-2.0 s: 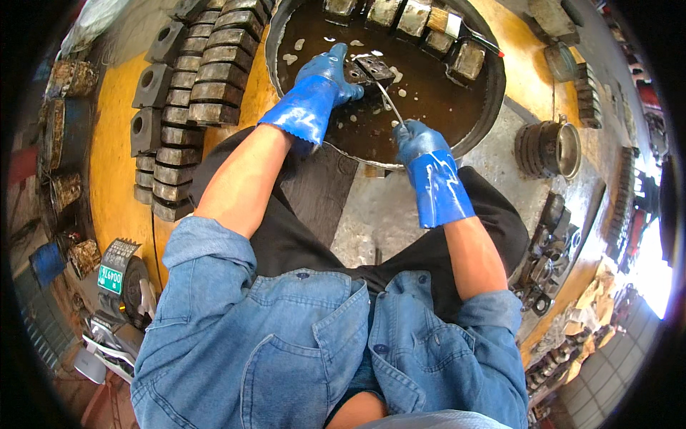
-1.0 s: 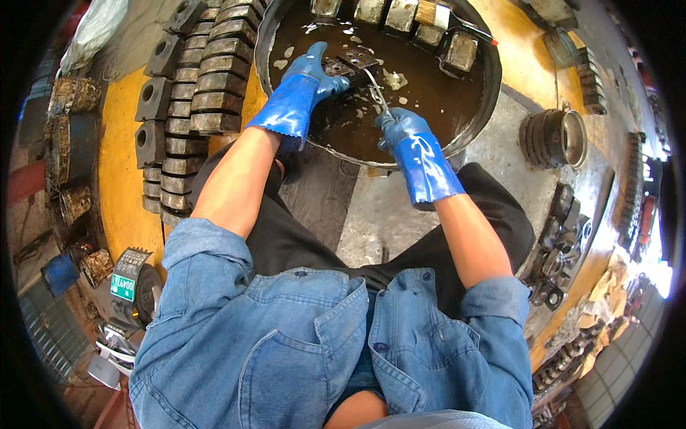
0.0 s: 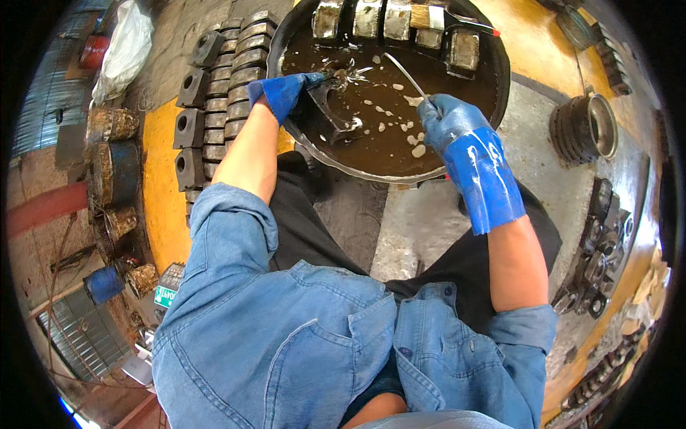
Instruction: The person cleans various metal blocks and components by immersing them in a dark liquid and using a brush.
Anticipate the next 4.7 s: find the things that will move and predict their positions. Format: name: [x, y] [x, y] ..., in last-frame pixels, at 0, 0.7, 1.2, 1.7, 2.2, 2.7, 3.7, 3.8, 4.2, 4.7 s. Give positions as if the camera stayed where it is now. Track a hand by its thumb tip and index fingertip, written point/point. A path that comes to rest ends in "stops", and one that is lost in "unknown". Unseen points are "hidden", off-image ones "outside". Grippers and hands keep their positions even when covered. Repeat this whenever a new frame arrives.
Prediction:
metal block with drilled holes: [333, 109] [367, 84] [370, 102] [368, 103] [363, 105] [361, 107] [362, 106] stops
hooked metal pick: [409, 79] [409, 83] [392, 101] [398, 110] [386, 122] [384, 123] [385, 125] [385, 125] [384, 110] [395, 114]
left hand: [321, 76]/[319, 80] [361, 97]/[342, 62] [369, 119]/[356, 75] [368, 122]/[356, 77] [354, 131]/[340, 86] [351, 131]/[341, 86] stops
right hand: [420, 106]/[426, 109] [415, 105]/[417, 116] [406, 119]/[406, 130] [409, 128]/[417, 140] [393, 140]/[396, 151] [395, 139]/[397, 152] [391, 141]/[394, 156] [390, 140]/[394, 154] [387, 132]/[384, 154] [396, 130]/[394, 152]

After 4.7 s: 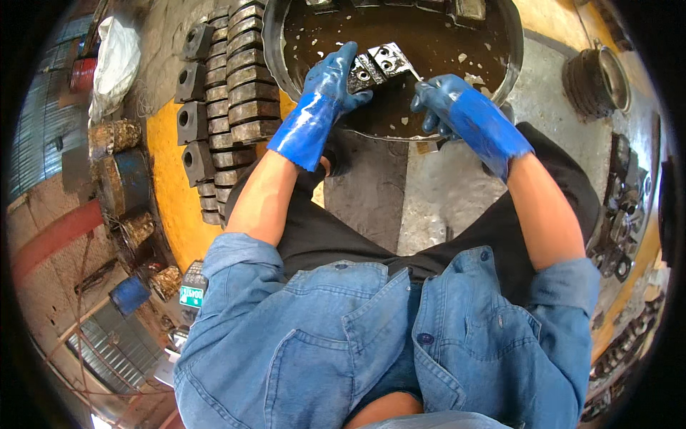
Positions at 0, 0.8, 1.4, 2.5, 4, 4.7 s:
hooked metal pick: [411, 69] [417, 73] [416, 71] [415, 71] [415, 54] [415, 56]
right hand: [414, 85]/[414, 109] [424, 92]/[430, 110] [424, 88]/[431, 108] [424, 88]/[428, 111] [420, 70]/[428, 93] [420, 72]/[427, 95]

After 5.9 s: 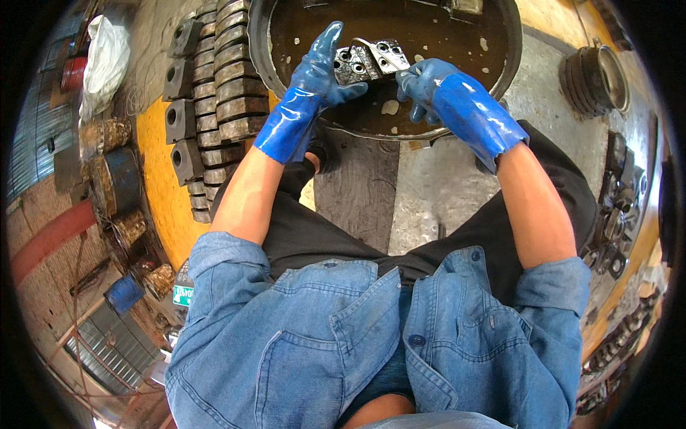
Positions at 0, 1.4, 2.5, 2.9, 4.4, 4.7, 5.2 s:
hooked metal pick: [382, 57] [374, 57] [378, 57] [364, 69] [389, 72] [383, 79] [402, 58]
right hand: [392, 76]/[402, 97] [381, 78]/[384, 105] [387, 76]/[395, 98] [374, 86]/[375, 112] [403, 96]/[405, 118] [400, 100]/[399, 112] [418, 85]/[418, 102]

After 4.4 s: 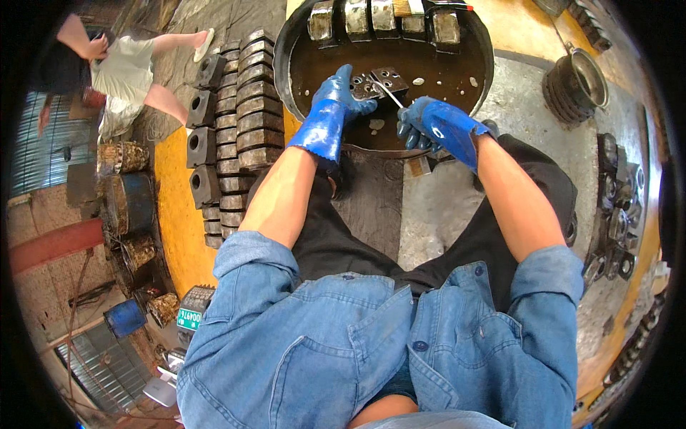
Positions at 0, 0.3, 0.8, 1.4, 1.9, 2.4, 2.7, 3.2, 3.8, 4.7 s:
hooked metal pick: [390, 95] [385, 100] [399, 82] [407, 85] [399, 85] [403, 91] [413, 73] [406, 76] [403, 75] [391, 88]
right hand: [402, 114]/[405, 133] [399, 115]/[399, 127] [412, 103]/[414, 118] [413, 107]/[415, 114] [411, 106]/[415, 106] [409, 109]/[416, 109] [421, 89]/[425, 107] [411, 93]/[414, 110] [412, 94]/[413, 107] [406, 97]/[411, 111]

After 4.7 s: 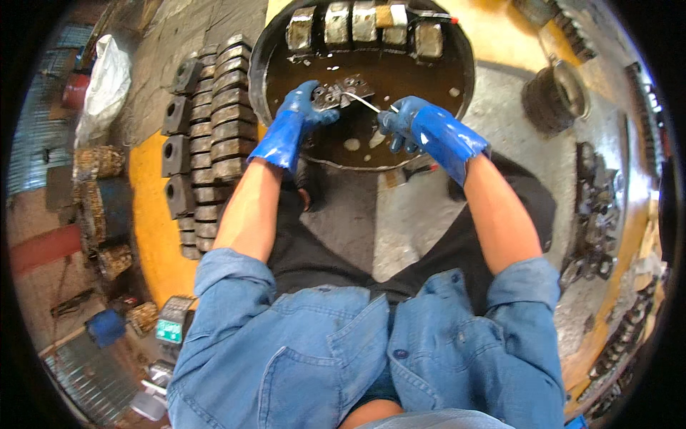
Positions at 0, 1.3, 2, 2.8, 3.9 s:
metal block with drilled holes: [342, 92] [345, 93] [356, 101] [351, 104] [345, 104]
paintbrush with red-tipped black handle: [411, 15] [411, 15] [396, 58] [397, 84] [375, 128]
left hand: [336, 117]/[316, 84] [342, 114]/[318, 85] [346, 121]/[329, 86] [343, 127]/[319, 80] [332, 130]/[313, 86]
right hand: [382, 114]/[387, 127] [472, 34]/[473, 22] [452, 62]/[454, 54] [402, 98]/[402, 94] [399, 120]/[378, 119]

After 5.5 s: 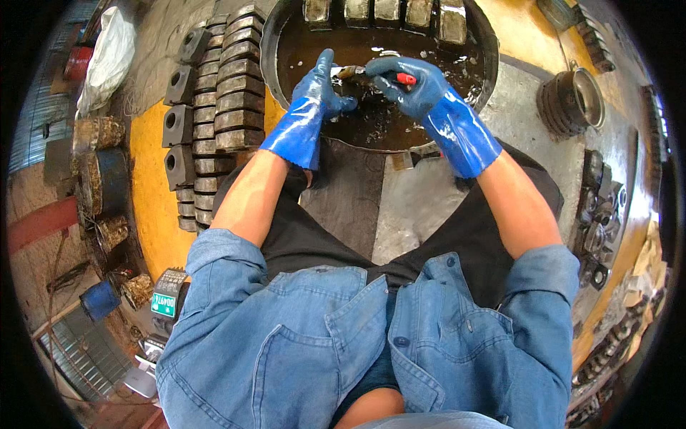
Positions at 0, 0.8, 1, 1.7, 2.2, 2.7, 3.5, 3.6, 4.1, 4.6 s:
metal block with drilled holes: [352, 86] [368, 78] [367, 77] [368, 74] [365, 72] [358, 73] [393, 74] [403, 76] [363, 82] [400, 75]
paintbrush with red-tipped black handle: [372, 73] [395, 53] [396, 56] [398, 47] [411, 60] [375, 60] [421, 38] [432, 40] [453, 32] [455, 30]
left hand: [352, 105]/[326, 54] [359, 96]/[335, 51] [358, 94]/[334, 50] [358, 91]/[336, 47] [361, 90]/[339, 46] [356, 89]/[334, 46] [387, 89]/[371, 55] [400, 91]/[384, 59] [420, 92]/[417, 72] [379, 100]/[385, 59]
right hand: [377, 81]/[369, 69] [389, 47]/[390, 44] [392, 46]/[394, 44] [391, 39]/[395, 40] [415, 51]/[419, 58] [379, 56]/[373, 46] [419, 32]/[422, 28] [431, 34]/[434, 30] [461, 23]/[463, 22] [458, 14]/[465, 26]

